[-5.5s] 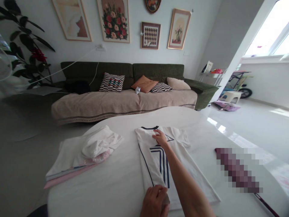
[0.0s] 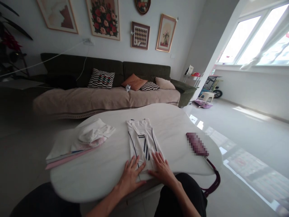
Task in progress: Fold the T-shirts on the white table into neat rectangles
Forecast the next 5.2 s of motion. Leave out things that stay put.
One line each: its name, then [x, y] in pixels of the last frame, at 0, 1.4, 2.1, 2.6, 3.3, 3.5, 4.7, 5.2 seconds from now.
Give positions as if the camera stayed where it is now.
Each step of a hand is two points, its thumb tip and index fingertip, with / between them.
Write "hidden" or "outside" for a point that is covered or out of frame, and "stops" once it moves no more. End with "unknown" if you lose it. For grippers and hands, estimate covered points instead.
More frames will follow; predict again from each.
white jersey with navy trim and number 7: [144, 146] [134, 155] [132, 133] [132, 155] [132, 158] [128, 163] [166, 125] [169, 125]
left hand: [144, 180]/[145, 163] [125, 141]/[127, 139] [120, 137]/[122, 132] [118, 160]/[124, 153] [126, 146]/[134, 143] [123, 145]/[129, 139] unknown
right hand: [152, 172]/[153, 155] [147, 141]/[145, 138] [155, 138]/[152, 132] [149, 152]/[143, 150] [134, 181]/[135, 170] [128, 171]/[128, 159] [162, 128]/[166, 125] [159, 131]/[161, 127]

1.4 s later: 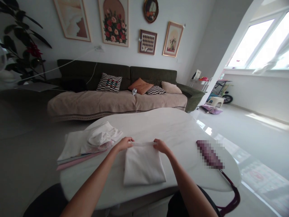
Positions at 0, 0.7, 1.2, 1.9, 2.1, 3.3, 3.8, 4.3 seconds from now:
white jersey with navy trim and number 7: [144, 163] [146, 140] [143, 163] [143, 166] [140, 171] [175, 131] [179, 132] [180, 136]
left hand: [133, 147]/[135, 144] [130, 143]/[131, 137] [127, 167]/[132, 159] [134, 152]/[142, 149] [131, 151]/[137, 145] unknown
right hand: [155, 147]/[153, 145] [166, 146]/[163, 139] [159, 160]/[152, 157] [142, 191]/[143, 179] [137, 180]/[137, 166] [170, 134]/[175, 131] [167, 137]/[169, 133] [164, 151]/[164, 145]

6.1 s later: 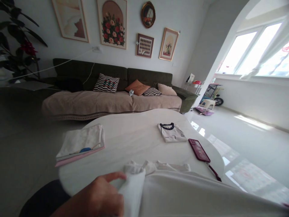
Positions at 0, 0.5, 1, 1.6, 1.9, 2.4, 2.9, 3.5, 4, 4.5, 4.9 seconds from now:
white T-shirt with pink print: [176, 192] [161, 169] [147, 118] [140, 145] [140, 145] [139, 144] [140, 150] [143, 150] stops
left hand: [120, 216]/outside [106, 124]/[104, 124] [110, 121]/[110, 118] [111, 172]/[113, 171] [112, 173]/[114, 171] [117, 171]/[125, 166] [124, 170]/[127, 165] [133, 144]/[132, 137] unknown

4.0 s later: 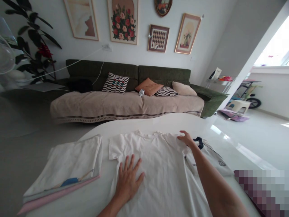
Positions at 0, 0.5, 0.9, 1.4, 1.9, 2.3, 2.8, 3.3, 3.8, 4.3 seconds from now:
white T-shirt with pink print: [158, 175] [158, 178] [160, 178] [153, 183] [154, 188] [152, 186] [144, 190] [161, 193] [163, 195] [158, 196]
right hand: [179, 138]/[180, 136] [182, 131]/[180, 131] [182, 134]/[181, 132] [146, 144]/[148, 137] outside outside outside outside outside outside

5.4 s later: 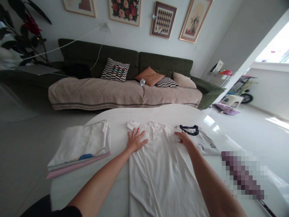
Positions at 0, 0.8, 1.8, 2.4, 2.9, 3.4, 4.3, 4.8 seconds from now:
white T-shirt with pink print: [160, 169] [155, 173] [150, 172] [150, 170] [146, 166] [152, 167] [155, 177] [153, 174]
left hand: [148, 140]/[145, 132] [147, 141]/[144, 135] [139, 128]/[137, 126] [140, 125]/[139, 125] [158, 123]/[155, 124] [155, 118]/[153, 119] [157, 160]/[153, 147] outside
right hand: [176, 130]/[176, 132] [178, 164]/[179, 156] outside outside/[168, 216] unknown

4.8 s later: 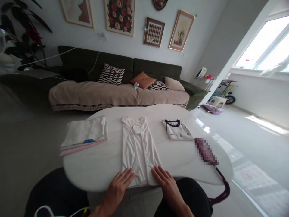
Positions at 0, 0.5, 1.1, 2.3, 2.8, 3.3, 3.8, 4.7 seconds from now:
white T-shirt with pink print: [139, 149] [138, 171] [139, 154] [140, 154] [134, 156] [141, 154] [145, 153] [178, 139]
left hand: [121, 185]/[138, 174] [117, 190]/[121, 188] [126, 138]/[127, 137] [131, 133]/[136, 132] [115, 145]/[113, 147] [129, 135]/[127, 131] [132, 153]/[132, 153] [169, 135]/[167, 129]
right hand: [164, 184]/[153, 171] [169, 174]/[165, 174] [150, 136]/[152, 135] [119, 168]/[113, 165] [150, 145]/[150, 142] [159, 154]/[160, 155] [156, 146]/[156, 147] [188, 134]/[184, 133]

